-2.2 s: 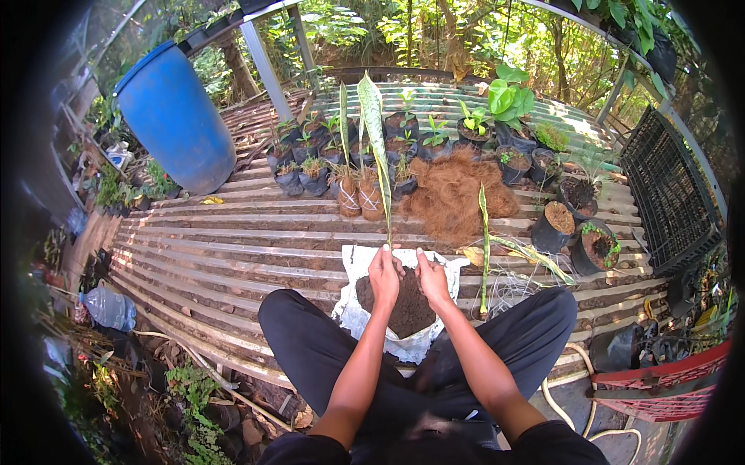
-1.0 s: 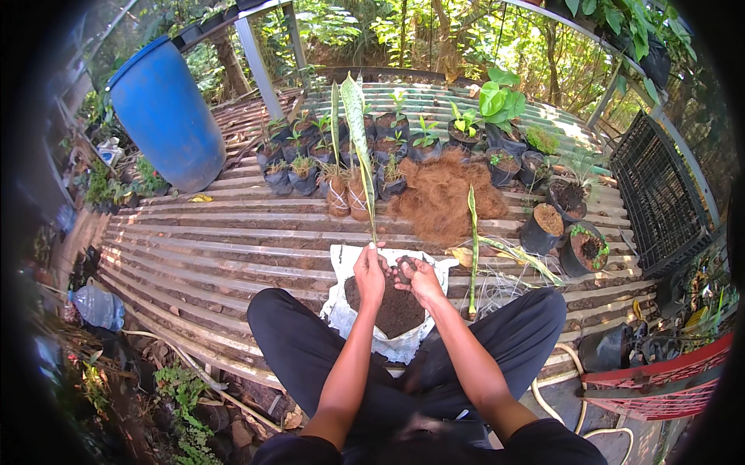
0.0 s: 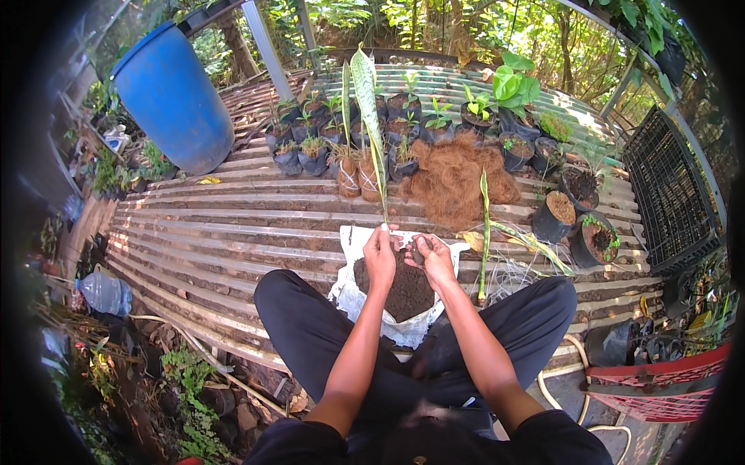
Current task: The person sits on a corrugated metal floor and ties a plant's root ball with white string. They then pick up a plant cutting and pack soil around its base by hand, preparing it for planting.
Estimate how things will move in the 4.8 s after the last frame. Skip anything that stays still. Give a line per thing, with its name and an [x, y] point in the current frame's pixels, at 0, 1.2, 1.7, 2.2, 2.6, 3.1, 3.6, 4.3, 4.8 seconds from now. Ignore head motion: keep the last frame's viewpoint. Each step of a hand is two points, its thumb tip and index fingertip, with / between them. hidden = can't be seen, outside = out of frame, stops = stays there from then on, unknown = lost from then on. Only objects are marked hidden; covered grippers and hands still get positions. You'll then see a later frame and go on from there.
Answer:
snake plant cutting with soil ball: [376, 142] [370, 143] [408, 147] [453, 161] [473, 158] [436, 143] [450, 153] [443, 148] [459, 163]
left hand: [383, 227]/[396, 229] [400, 228]/[399, 222] [402, 239]/[411, 225] [419, 256]/[418, 224] [392, 239]/[417, 236] [384, 238]/[417, 237] [377, 243]/[414, 241] [377, 237]/[413, 236] [362, 250]/[403, 235]
right hand: [418, 237]/[413, 238] [421, 234]/[411, 232] [421, 231]/[407, 233] [430, 225]/[426, 245] [425, 228]/[421, 245] [407, 242]/[409, 234] [402, 245]/[406, 252] [409, 242]/[406, 241] [400, 245]/[398, 260]

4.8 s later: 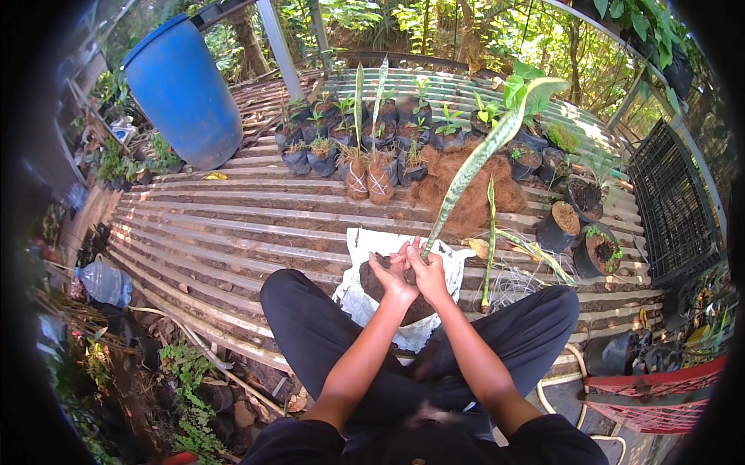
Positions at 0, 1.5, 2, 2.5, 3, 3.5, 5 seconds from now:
snake plant cutting with soil ball: [469, 170] [463, 166] [431, 142] [457, 146] [452, 146] [419, 150] [435, 157]

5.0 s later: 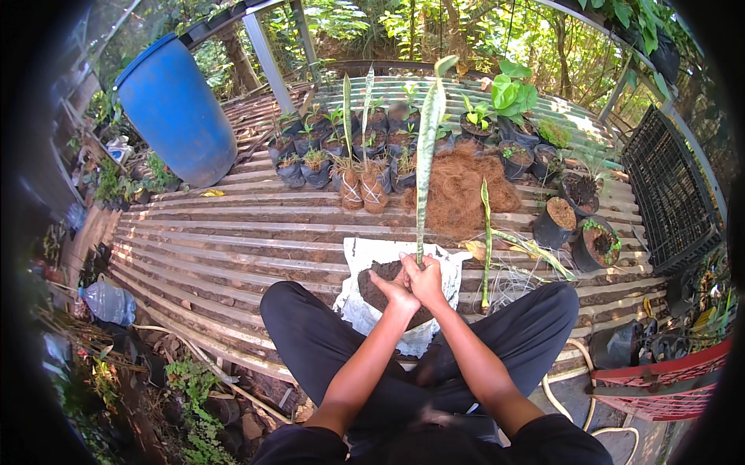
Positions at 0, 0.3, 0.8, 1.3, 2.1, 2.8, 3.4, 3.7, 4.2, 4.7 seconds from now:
snake plant cutting with soil ball: [425, 163] [425, 165] [447, 166] [422, 156] [353, 160] [364, 159] [390, 151] [397, 148] stops
left hand: [369, 271]/[411, 256] [374, 257]/[406, 253] [403, 246]/[421, 245] [388, 242]/[414, 260] [364, 240]/[387, 250] [368, 240]/[392, 248] [390, 239]/[406, 253] stops
right hand: [402, 256]/[404, 269] [414, 250]/[408, 263] [424, 245]/[424, 242] [431, 238]/[419, 245] [400, 272]/[402, 286] [427, 247]/[423, 258] [429, 246]/[431, 258] [416, 255]/[422, 258] [411, 257]/[419, 265] [419, 251]/[415, 262]

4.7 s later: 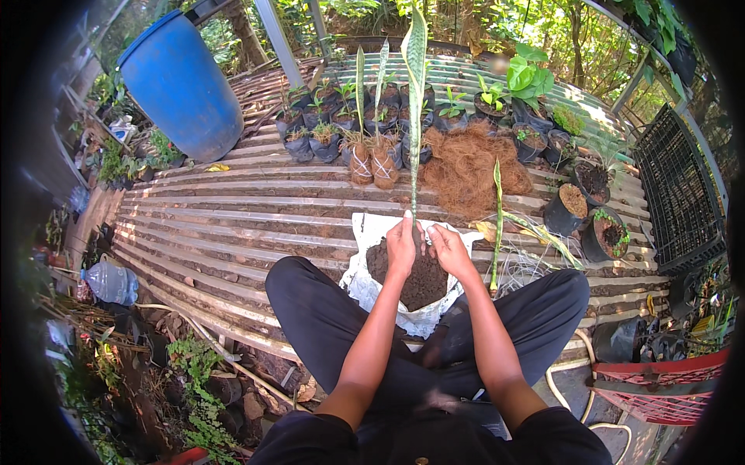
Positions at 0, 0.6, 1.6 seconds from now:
snake plant cutting with soil ball: [416, 122] [382, 124] [375, 131]
left hand: [405, 213]/[420, 231] [386, 211]/[400, 224] [387, 211]/[399, 226]
right hand: [431, 228]/[426, 239] [459, 226]/[456, 226] [457, 238]/[468, 221]

